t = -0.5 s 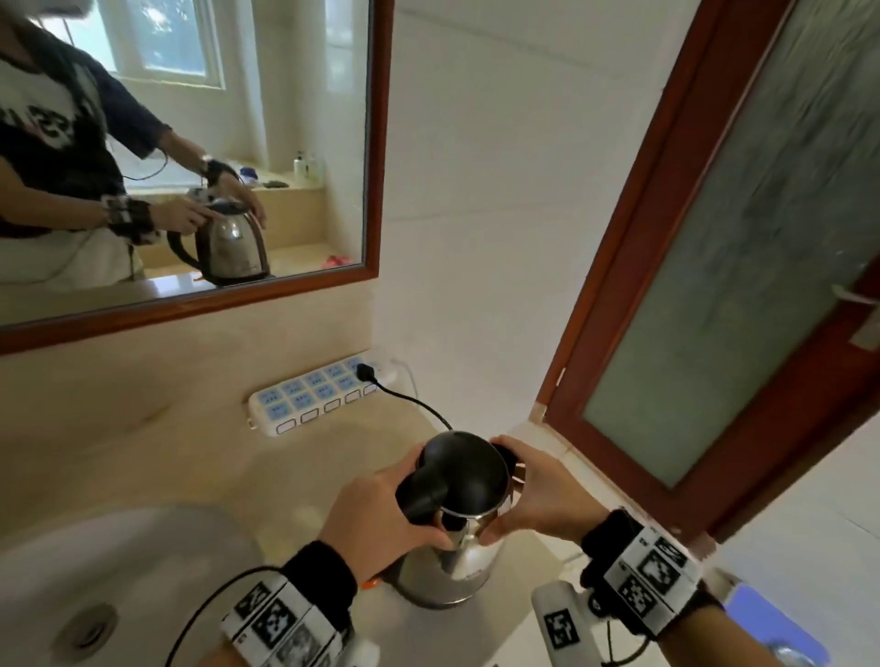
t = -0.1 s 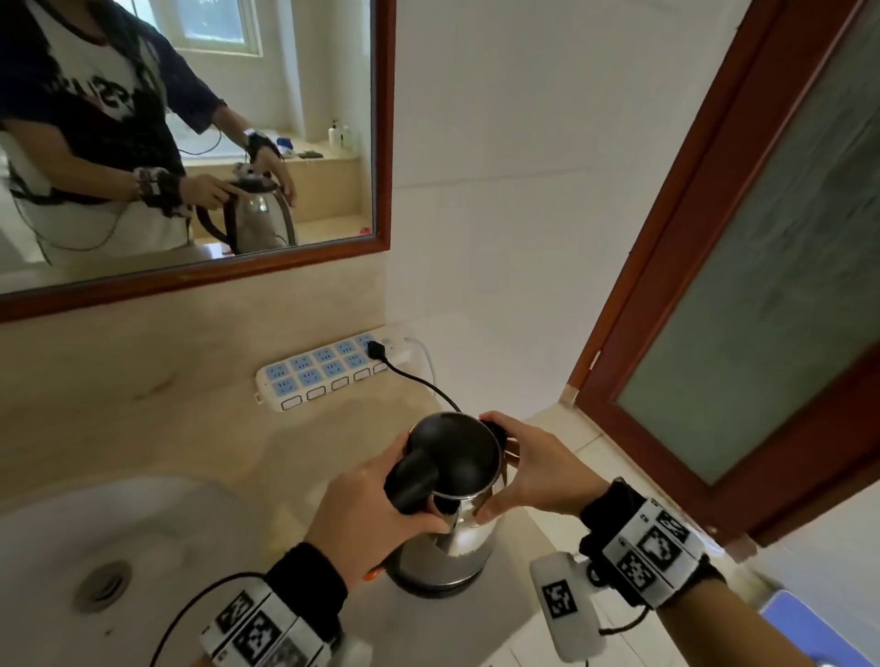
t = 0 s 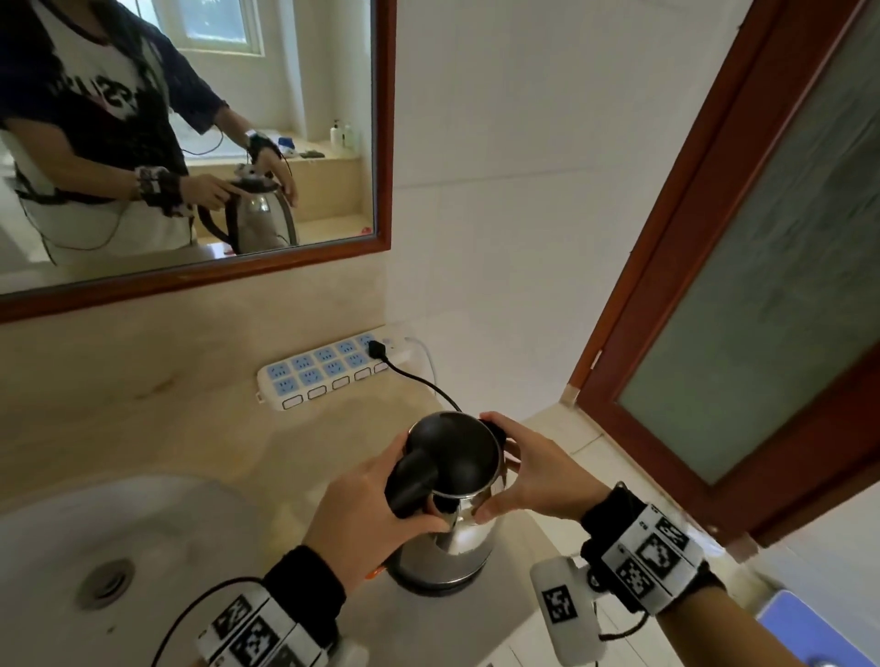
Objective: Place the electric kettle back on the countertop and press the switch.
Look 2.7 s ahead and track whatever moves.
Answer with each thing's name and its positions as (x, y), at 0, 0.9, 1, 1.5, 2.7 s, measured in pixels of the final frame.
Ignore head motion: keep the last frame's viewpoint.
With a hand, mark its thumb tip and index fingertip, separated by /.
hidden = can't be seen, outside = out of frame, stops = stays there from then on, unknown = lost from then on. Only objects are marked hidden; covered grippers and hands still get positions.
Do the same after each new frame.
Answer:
steel electric kettle with black handle: (445, 503) (422, 531) (429, 531) (439, 522) (439, 522)
left hand: (451, 521)/(415, 426) (418, 465)/(438, 420) (442, 480)/(462, 429) (448, 489)/(447, 445) (448, 499)/(465, 429)
right hand: (470, 516)/(466, 427) (431, 557)/(473, 444) (457, 558)/(474, 453) outside/(482, 591) (554, 602)/(533, 555)

